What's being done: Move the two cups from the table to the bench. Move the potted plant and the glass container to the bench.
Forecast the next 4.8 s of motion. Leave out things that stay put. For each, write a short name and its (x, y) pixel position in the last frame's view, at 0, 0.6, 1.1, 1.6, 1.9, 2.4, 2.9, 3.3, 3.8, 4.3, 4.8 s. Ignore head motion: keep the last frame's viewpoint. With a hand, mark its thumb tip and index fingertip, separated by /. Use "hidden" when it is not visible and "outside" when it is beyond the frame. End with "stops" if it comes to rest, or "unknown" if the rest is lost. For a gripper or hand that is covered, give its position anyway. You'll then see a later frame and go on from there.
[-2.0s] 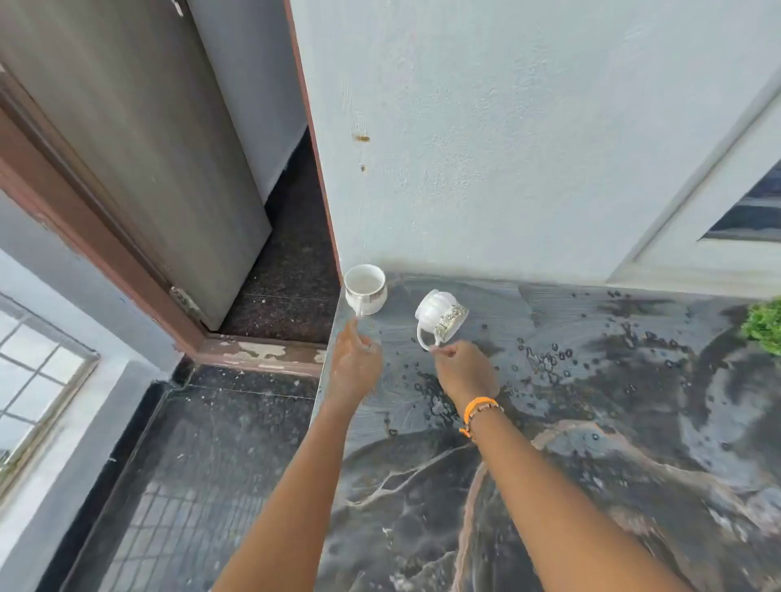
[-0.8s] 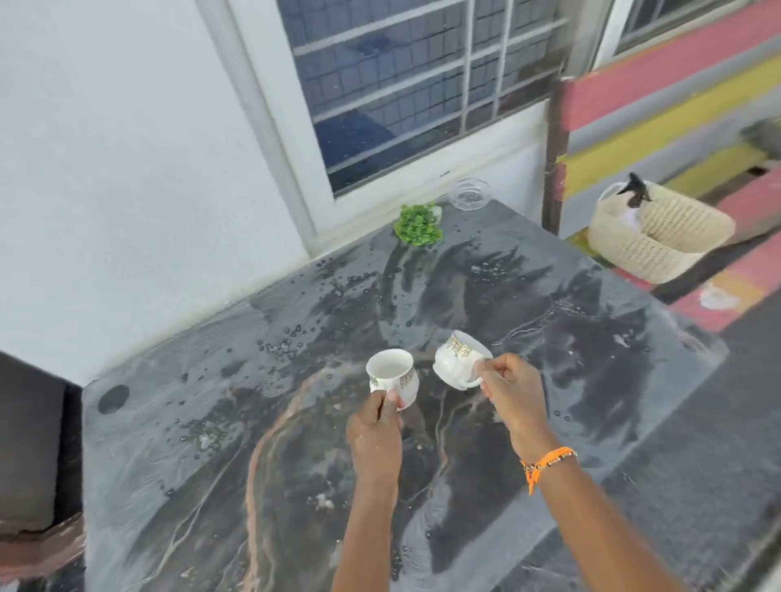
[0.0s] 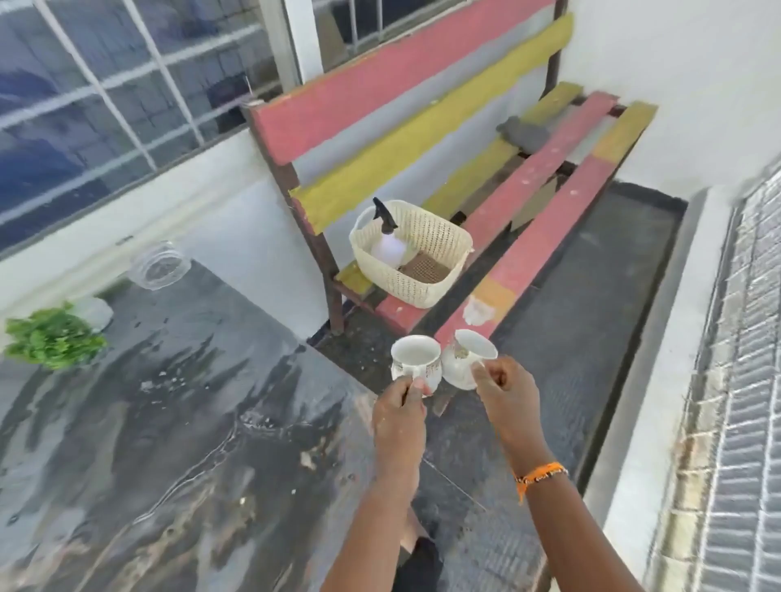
white cup with gold pattern: (416, 363) (467, 318) (460, 314) (457, 325) stops
white cup with gold pattern: (467, 356) (496, 314) (479, 302) stops
small green potted plant: (59, 334) (59, 334) (59, 334) (59, 334) (59, 334) (59, 334) (59, 334) (59, 334) (51, 304) (81, 292) (208, 283)
clear glass container: (160, 265) (160, 265) (160, 265) (160, 265) (160, 265) (160, 265) (160, 265) (160, 265) (170, 276) (171, 277) (285, 288)
left hand: (414, 380)/(430, 399) (471, 332)/(484, 339) (462, 328)/(473, 334) (469, 342)/(466, 344) (466, 342)/(462, 340) (365, 329)/(363, 317) (168, 344)/(170, 351) (93, 309)/(109, 326) (75, 304)/(74, 328) (118, 302)/(81, 314) (224, 281)/(211, 307)
right hand: (477, 362)/(483, 383) (499, 322)/(511, 325) (486, 313)/(492, 314) (493, 327)/(492, 328) (490, 315)/(488, 317) (386, 304)/(380, 308) (214, 310)/(198, 315) (171, 293)/(154, 278) (176, 279)/(181, 254) (187, 268)/(193, 264) (300, 281)/(303, 283)

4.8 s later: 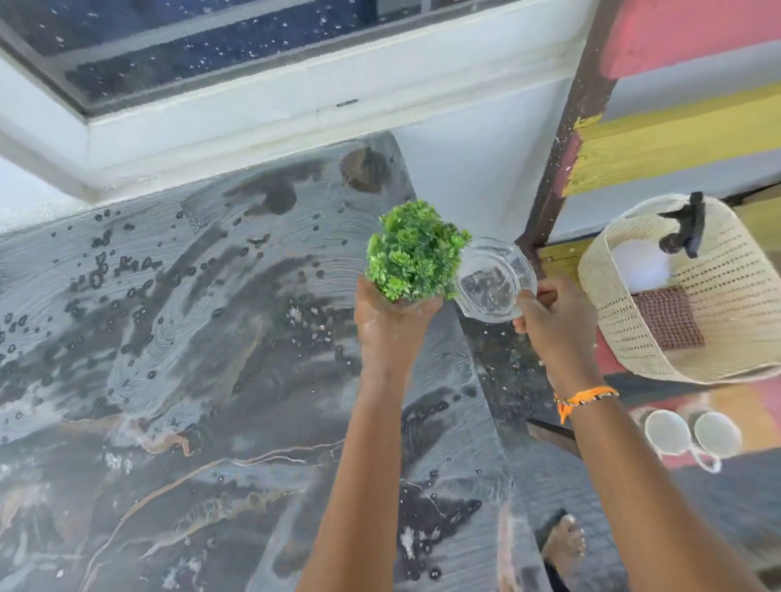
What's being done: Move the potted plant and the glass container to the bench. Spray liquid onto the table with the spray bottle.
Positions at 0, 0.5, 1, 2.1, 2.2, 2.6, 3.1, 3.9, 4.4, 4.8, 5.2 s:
small green potted plant: (416, 254) (726, 392) outside outside outside outside outside outside outside hidden hidden
clear glass container: (493, 280) (777, 404) outside outside outside outside outside outside hidden hidden hidden
white spray bottle with black nozzle: (647, 260) (647, 260) (647, 260) (647, 260) (647, 260) (647, 260) (647, 260) (741, 310) outside outside outside
left hand: (439, 276)/(399, 270) (760, 435)/(703, 385) outside outside/(772, 392) outside outside (735, 352)/(730, 338) (741, 399)/(748, 383) outside outside outside
right hand: (521, 291)/(523, 296) outside outside outside outside outside (712, 279)/(704, 258) outside outside outside outside

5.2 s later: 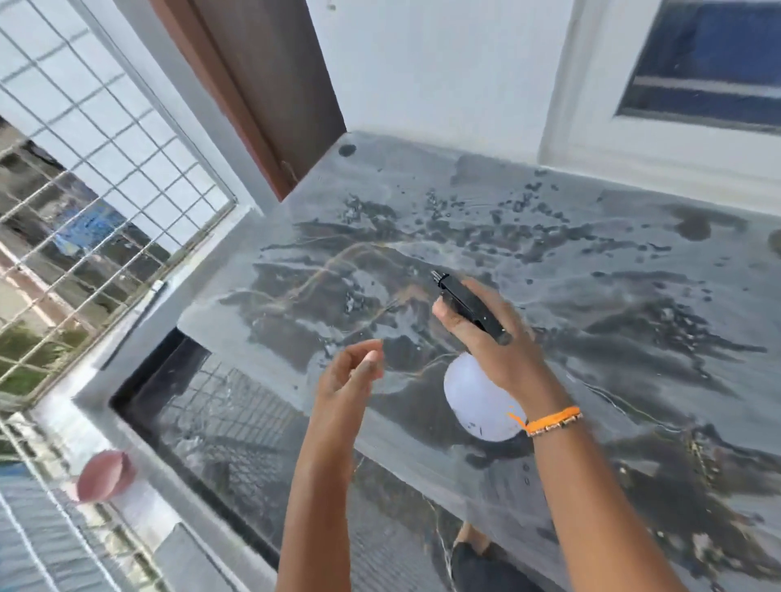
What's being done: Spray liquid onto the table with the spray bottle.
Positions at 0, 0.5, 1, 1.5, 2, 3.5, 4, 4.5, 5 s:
white spray bottle with black nozzle: (482, 385) (398, 306) (377, 254) (430, 285) (511, 330) (333, 420) (302, 438) (380, 483) outside
left hand: (383, 353)/(390, 344) (344, 260)/(345, 251) (333, 245)/(328, 223) (375, 270)/(387, 234) (446, 317)/(467, 275) (299, 383)/(277, 325) (287, 396)/(296, 346) (336, 420)/(343, 355) (477, 551)/(502, 464)
right hand: (438, 301)/(443, 309) (342, 220)/(364, 234) (354, 176)/(354, 185) (440, 202)/(433, 207) (559, 247)/(547, 254) (334, 324)/(327, 328) (301, 340)/(289, 347) (422, 407)/(402, 413) (589, 577)/outside

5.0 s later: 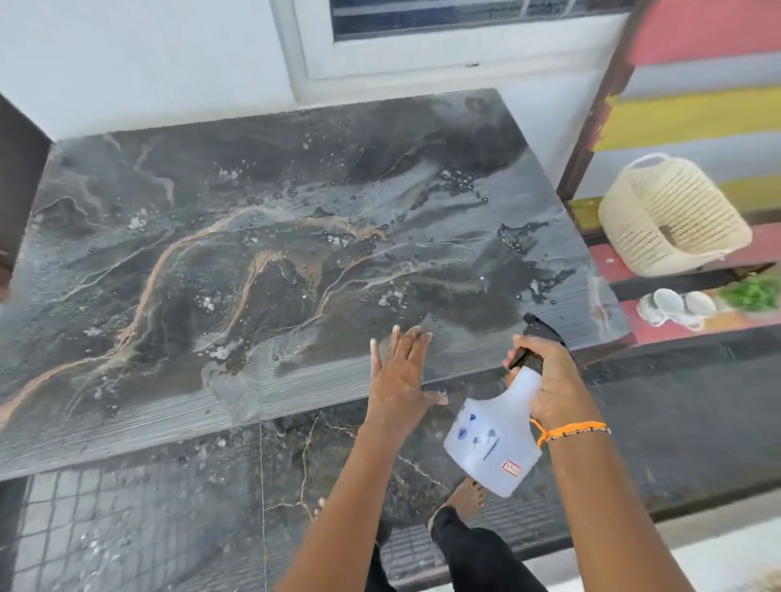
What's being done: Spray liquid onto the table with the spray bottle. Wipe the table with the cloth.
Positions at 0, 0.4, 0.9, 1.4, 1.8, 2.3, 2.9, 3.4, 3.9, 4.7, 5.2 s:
white spray bottle with black nozzle: (499, 427) (558, 399) (572, 327) (679, 263) (734, 200) (668, 195) (650, 196) (650, 196) (650, 196) hidden hidden
red checkered cloth: (668, 234) (668, 234) (668, 234) (668, 234) (668, 234) (668, 234) (662, 234) (681, 208) (651, 200) (434, 358) (258, 264)
left hand: (447, 389)/(425, 324) (523, 349)/(498, 301) (535, 270)/(520, 234) (632, 226)/(620, 206) (720, 204)/(711, 193) (694, 191)/(686, 189) (689, 200)/(679, 200) (703, 217)/(681, 199) (638, 196)/(647, 189) (421, 371)/(430, 368) (264, 318)/(256, 310)
right hand: (509, 339)/(516, 347) (552, 300)/(558, 307) (576, 230)/(586, 242) (725, 157)/(720, 162) (767, 130)/(776, 141) (694, 169)/(694, 167) (683, 238)/(683, 236) (679, 210)/(678, 213) (667, 166)/(653, 173) (425, 341)/(416, 332) (245, 251)/(238, 244)

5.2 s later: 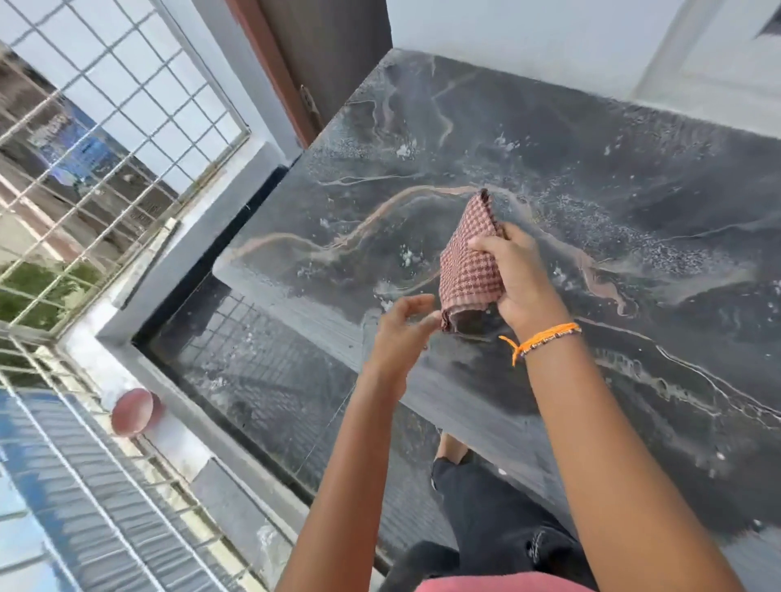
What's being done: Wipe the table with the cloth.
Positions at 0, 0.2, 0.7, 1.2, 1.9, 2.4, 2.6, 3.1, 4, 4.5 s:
red checkered cloth: (470, 262) (456, 191) (395, 187) (304, 170) (347, 150) (430, 92) (411, 113) (400, 67) (432, 116) (416, 139)
left hand: (440, 315)/(438, 300) (419, 261)/(431, 249) (353, 194)/(360, 188) (261, 168)/(270, 158) (292, 173)/(292, 134) (349, 164)/(333, 126) (351, 167)/(334, 124) (350, 168)/(339, 119) (360, 166)/(360, 126) (355, 202)/(356, 175)
right hand: (468, 245)/(466, 233) (451, 171)/(455, 165) (398, 184)/(419, 163) (282, 171)/(294, 153) (333, 159)/(347, 133) (425, 103)/(442, 77) (403, 127)/(430, 101) (386, 68)/(402, 43) (425, 124)/(448, 97) (407, 152)/(423, 128)

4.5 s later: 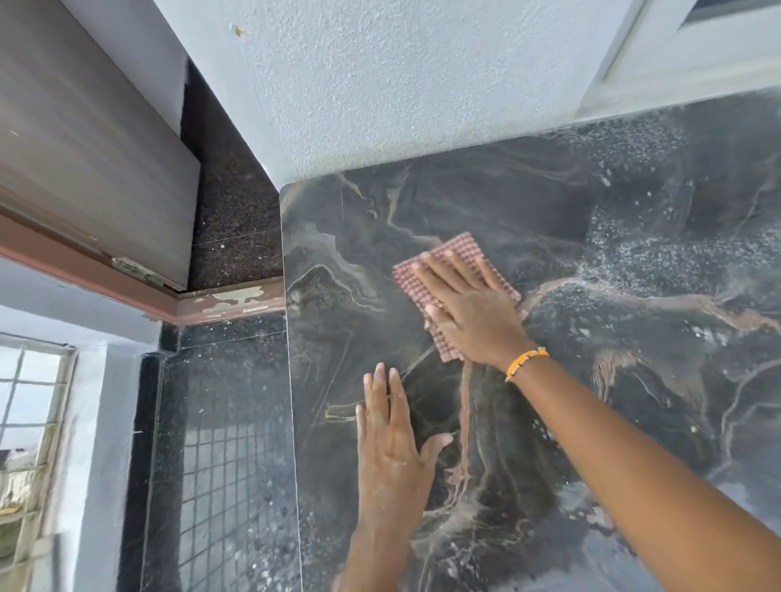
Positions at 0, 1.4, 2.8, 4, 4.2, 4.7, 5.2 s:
red checkered cloth: (455, 294) outside (550, 188) (524, 203) (590, 218) (761, 226) (597, 319)
left hand: (452, 424)/(394, 376) (665, 379)/(576, 306) (670, 316)/(587, 252) (722, 316)/(585, 293) (735, 345)/(595, 304) (739, 345)/(593, 318) (697, 419)/(575, 382)
right hand: (433, 306)/(420, 265) (769, 287)/(759, 243) (531, 200)/(512, 166) (510, 227)/(491, 188) (578, 238)/(553, 205) (722, 229)/(732, 186) (586, 342)/(556, 307)

